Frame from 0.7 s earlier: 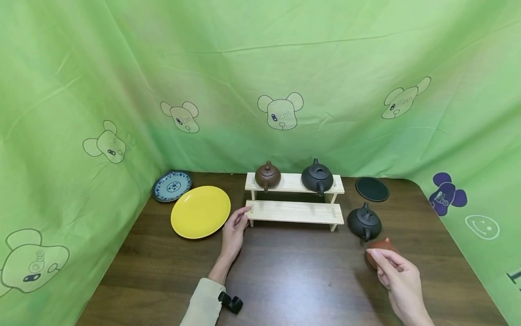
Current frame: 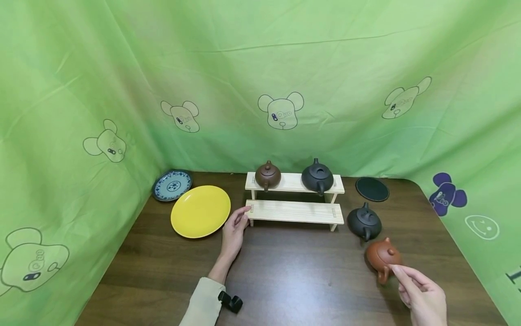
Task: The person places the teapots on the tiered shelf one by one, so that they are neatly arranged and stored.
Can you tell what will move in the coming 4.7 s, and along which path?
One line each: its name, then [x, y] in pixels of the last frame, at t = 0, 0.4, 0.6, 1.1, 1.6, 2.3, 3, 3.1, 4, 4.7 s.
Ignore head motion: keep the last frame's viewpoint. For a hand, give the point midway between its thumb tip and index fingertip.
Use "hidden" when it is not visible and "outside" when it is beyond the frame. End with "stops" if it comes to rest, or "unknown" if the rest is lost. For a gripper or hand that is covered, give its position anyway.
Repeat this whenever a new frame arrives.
reddish-orange clay teapot: [383, 256] [383, 256] [383, 256] [383, 257] [384, 256] [386, 258] [393, 257] [392, 257] [363, 241] [336, 234]
right hand: [399, 270] [402, 279] [397, 283] [386, 277] [385, 275] [391, 277] [396, 277] [394, 276] [368, 264] [341, 257]

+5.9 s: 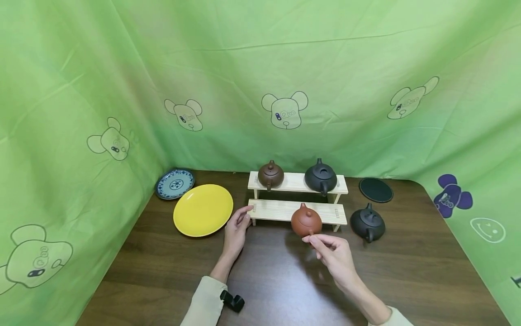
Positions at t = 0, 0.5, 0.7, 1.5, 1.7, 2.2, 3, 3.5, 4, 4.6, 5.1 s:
reddish-orange clay teapot: [306, 222] [296, 217] [290, 214] [281, 207] [280, 205] stops
right hand: [311, 242] [298, 234] [293, 231] [282, 223] [279, 221] [276, 219] [276, 218] [276, 220] [280, 222] [289, 225] [300, 229]

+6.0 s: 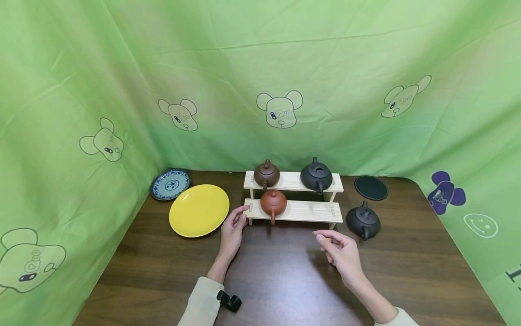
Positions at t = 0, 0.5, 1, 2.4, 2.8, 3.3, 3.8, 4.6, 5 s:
right hand: [321, 237] [335, 241] [356, 242] [375, 239] [368, 235] [367, 233] [367, 233] [370, 234] [374, 233]

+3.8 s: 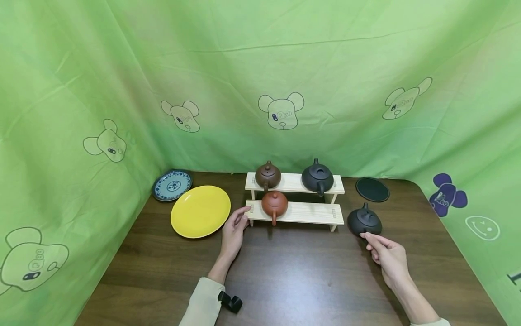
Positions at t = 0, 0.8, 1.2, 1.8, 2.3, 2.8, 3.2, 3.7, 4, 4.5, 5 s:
black clay teapot with knobbed lid: [365, 223] [366, 222] [370, 221] [367, 222] [356, 223] [340, 223] [329, 222] [321, 217] [320, 214] [317, 210] [316, 208]
right hand: [369, 235] [371, 235] [375, 235] [374, 237] [363, 240] [347, 242] [336, 240] [326, 234] [323, 231] [320, 225] [319, 221]

